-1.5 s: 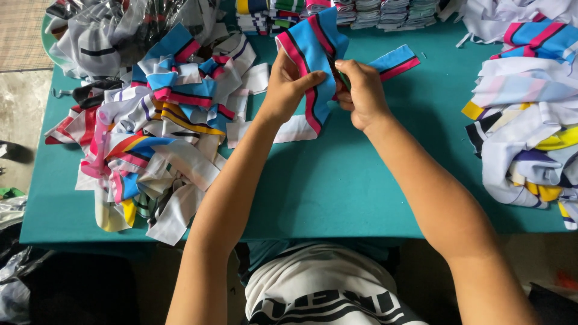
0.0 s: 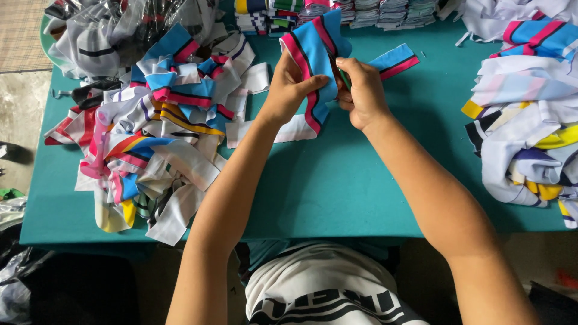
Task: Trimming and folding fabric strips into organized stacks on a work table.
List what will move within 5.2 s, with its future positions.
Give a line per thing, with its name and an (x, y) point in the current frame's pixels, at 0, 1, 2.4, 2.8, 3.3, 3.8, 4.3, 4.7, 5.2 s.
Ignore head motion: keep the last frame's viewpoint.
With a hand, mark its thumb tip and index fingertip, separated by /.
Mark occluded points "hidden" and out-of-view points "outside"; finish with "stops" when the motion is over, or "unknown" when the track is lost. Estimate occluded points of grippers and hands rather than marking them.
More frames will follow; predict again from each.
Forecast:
blue fabric strip with pink and black stripes: (317, 56) (319, 57) (322, 58) (321, 59) (324, 67) (321, 77) (315, 81) (350, 49) (354, 49)
black thread snips: (341, 74) (341, 73) (345, 72) (343, 74) (355, 57) (359, 51) (344, 68) (401, 35) (412, 18)
left hand: (326, 77)/(314, 40) (327, 80)/(315, 39) (332, 87)/(325, 50) (330, 86)/(324, 52) (311, 52)/(305, 77) (311, 62)/(305, 68) (304, 53)/(303, 62) (332, 89)/(334, 88) (291, 82)/(313, 80)
right hand: (338, 60)/(343, 79) (339, 60)/(342, 80) (342, 58)/(344, 77) (339, 61)/(342, 80) (329, 72)/(344, 75) (337, 74)/(345, 63) (319, 93)/(336, 97) (377, 35)/(383, 56) (420, 23)/(405, 12)

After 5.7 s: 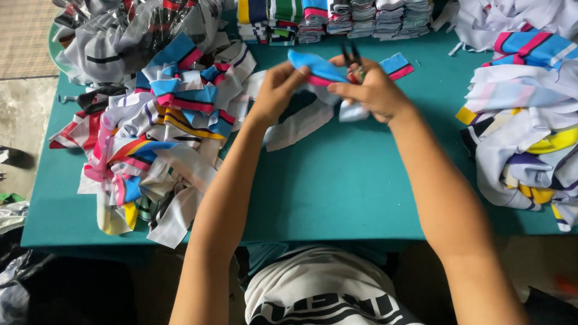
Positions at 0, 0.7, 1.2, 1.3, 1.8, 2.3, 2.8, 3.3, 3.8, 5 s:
blue fabric strip with pink and black stripes: (321, 70) (323, 78) (344, 67) (348, 94) (345, 88) (331, 100) (337, 96) (331, 89) (311, 71) (319, 77)
black thread snips: (354, 63) (341, 80) (394, 39) (404, 37) (390, 41) (361, 72) (371, 69) (382, 62) (336, 99) (342, 95)
left hand: (311, 70)/(310, 77) (338, 105)/(327, 88) (317, 76)/(309, 94) (316, 90)/(323, 100) (343, 109)/(348, 104) (326, 78)/(328, 90) (338, 85)/(336, 92) (334, 89)/(323, 93) (318, 79)/(307, 72) (328, 84)/(317, 90)
right hand: (329, 89)/(329, 69) (326, 82)/(327, 73) (366, 44)/(384, 61) (376, 46)/(392, 65) (357, 59)/(363, 54) (334, 86)/(347, 92) (337, 79)/(350, 85) (370, 62)/(362, 68) (342, 92)/(331, 113) (343, 88)/(341, 108)

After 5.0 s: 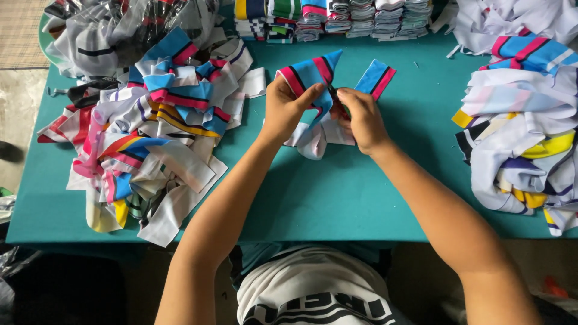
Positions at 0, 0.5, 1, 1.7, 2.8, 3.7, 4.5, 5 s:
blue fabric strip with pink and black stripes: (314, 79) (315, 79) (312, 77) (318, 81) (319, 84) (322, 86) (322, 89) (315, 80)
left hand: (323, 86)/(312, 92) (326, 89)/(318, 80) (325, 88)/(317, 79) (330, 96)/(321, 86) (335, 99)/(325, 85) (339, 104)/(330, 87) (341, 109)/(331, 88) (329, 88)/(326, 79)

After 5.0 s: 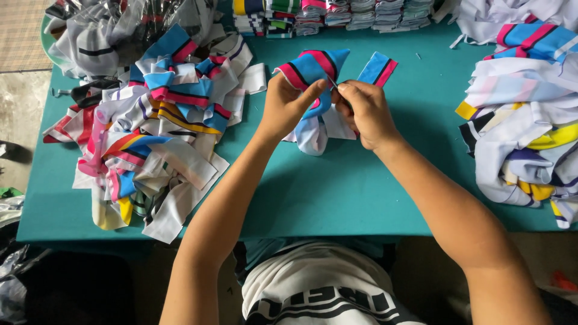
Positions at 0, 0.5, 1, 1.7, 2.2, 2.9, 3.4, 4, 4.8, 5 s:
left hand: (328, 83)/(325, 74) (338, 95)/(331, 85) (321, 84)/(320, 83) (322, 83)/(319, 91) (329, 91)/(324, 87) (332, 97)/(327, 87) (325, 81)/(322, 84) (319, 75)/(271, 26) (326, 89)/(322, 58) (325, 89)/(320, 55)
right hand: (339, 84)/(334, 101) (340, 85)/(335, 103) (337, 85)/(334, 102) (340, 86)/(331, 88) (340, 86)/(332, 92) (341, 86)/(335, 98) (337, 87)/(329, 92) (339, 89)/(342, 107) stops

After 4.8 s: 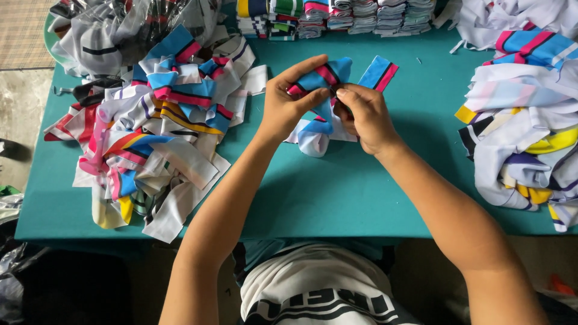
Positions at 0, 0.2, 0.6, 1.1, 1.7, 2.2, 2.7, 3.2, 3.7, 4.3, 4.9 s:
blue fabric strip with pink and black stripes: (321, 80) (320, 80) (320, 80) (318, 79) (319, 80) (322, 84) (323, 85) (323, 90) (322, 83) (333, 106) (334, 108)
black thread snips: (337, 95) (336, 95) (336, 97) (335, 95) (335, 94) (337, 96) (338, 97) (341, 99) (337, 91) (363, 76) (360, 73)
left hand: (328, 92)/(325, 61) (328, 92)/(323, 58) (328, 94)/(324, 58) (326, 91)/(320, 55) (328, 96)/(324, 56) (331, 100)/(327, 59) (332, 102)/(328, 60) (334, 107)/(332, 62) (331, 101)/(326, 54) (331, 95)/(329, 65) (329, 93)/(339, 73)
right hand: (341, 92)/(347, 110) (341, 92)/(346, 110) (339, 94)/(347, 113) (340, 93)/(345, 111) (340, 92)/(347, 112) (340, 93)/(347, 112) (341, 92)/(348, 111) (342, 91)/(347, 110) (344, 91)/(342, 106) (345, 82)/(353, 81) (342, 80)/(348, 80)

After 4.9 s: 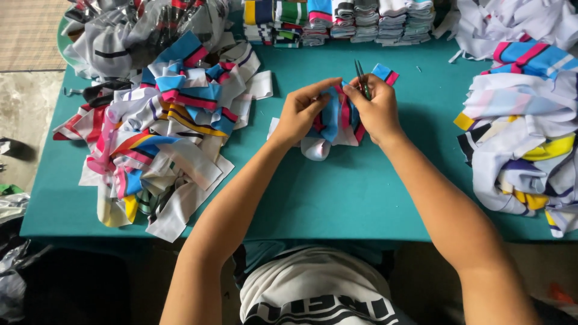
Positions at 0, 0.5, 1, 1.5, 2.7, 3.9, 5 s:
blue fabric strip with pink and black stripes: (336, 113) (338, 112) (325, 106) (326, 108) (329, 102) stops
black thread snips: (362, 80) (365, 84) (339, 97) (338, 96) (342, 96) stops
left hand: (331, 99)/(342, 79) (332, 96)/(337, 79) (323, 89)/(320, 69) (332, 97)/(331, 71) (335, 98)/(331, 67) (339, 102)/(332, 65) (341, 106)/(335, 69)
right hand: (344, 86)/(350, 87) (352, 79)/(354, 80) (344, 91)/(344, 113) (344, 91)/(344, 115) (346, 85)/(343, 111) (343, 90)/(340, 106) (344, 88)/(357, 112)

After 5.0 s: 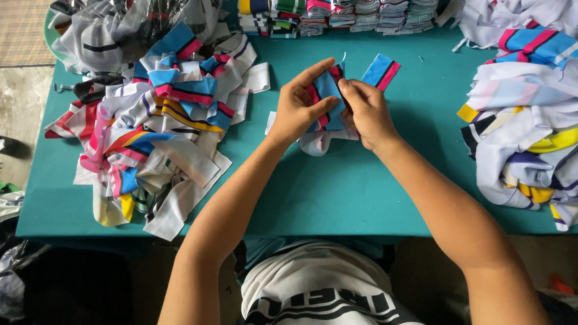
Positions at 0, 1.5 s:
blue fabric strip with pink and black stripes: (328, 96) (332, 115)
black thread snips: (342, 90) (366, 86)
left hand: (338, 99)/(332, 61) (325, 142)/(336, 102)
right hand: (341, 81)/(355, 105) (365, 89)/(368, 85)

